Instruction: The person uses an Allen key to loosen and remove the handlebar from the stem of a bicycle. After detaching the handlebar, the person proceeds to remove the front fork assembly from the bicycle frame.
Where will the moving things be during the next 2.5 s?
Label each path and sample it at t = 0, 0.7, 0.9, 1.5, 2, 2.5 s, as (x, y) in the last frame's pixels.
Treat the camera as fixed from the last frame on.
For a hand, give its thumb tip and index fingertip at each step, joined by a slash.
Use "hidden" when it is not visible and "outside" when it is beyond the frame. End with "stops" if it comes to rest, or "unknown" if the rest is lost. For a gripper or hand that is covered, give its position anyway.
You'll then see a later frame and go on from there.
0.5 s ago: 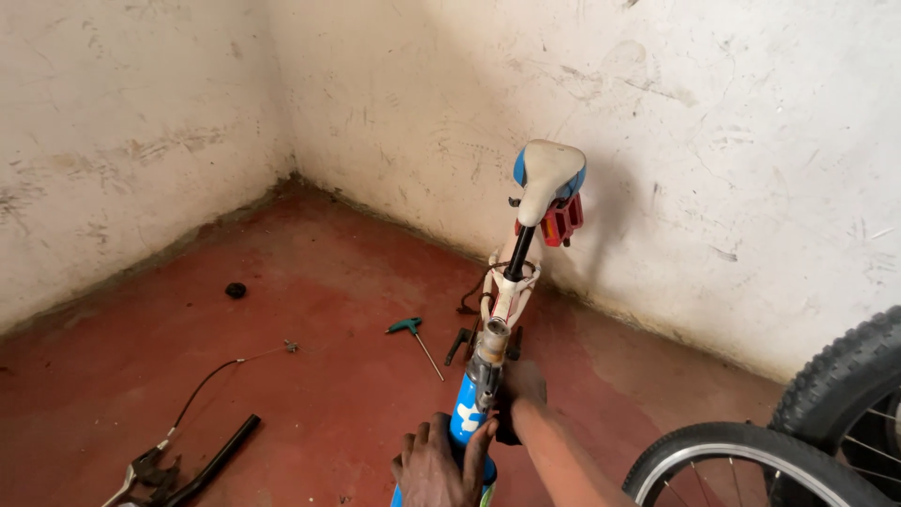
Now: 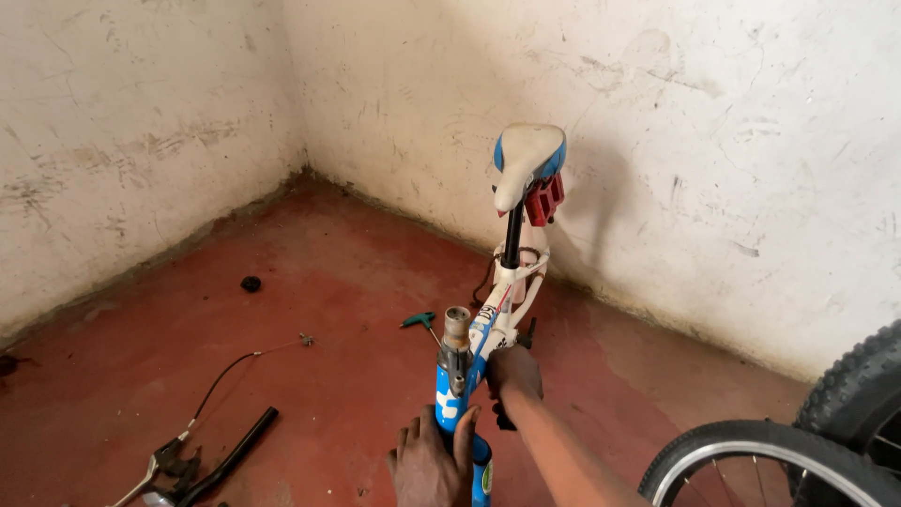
black handlebar stem: (504, 414) (520, 420) (532, 421) (536, 424) (541, 423) (580, 374)
left hand: (474, 409)/(444, 423) (496, 418)/(451, 434) (495, 414)/(448, 409) (484, 399)/(442, 382) (486, 416)/(437, 379) (333, 405)/(337, 442)
right hand: (501, 389)/(498, 386) (512, 347)/(502, 383) (525, 346)/(511, 382) (535, 349)/(517, 384) (547, 349)/(527, 383) (603, 296)/(567, 319)

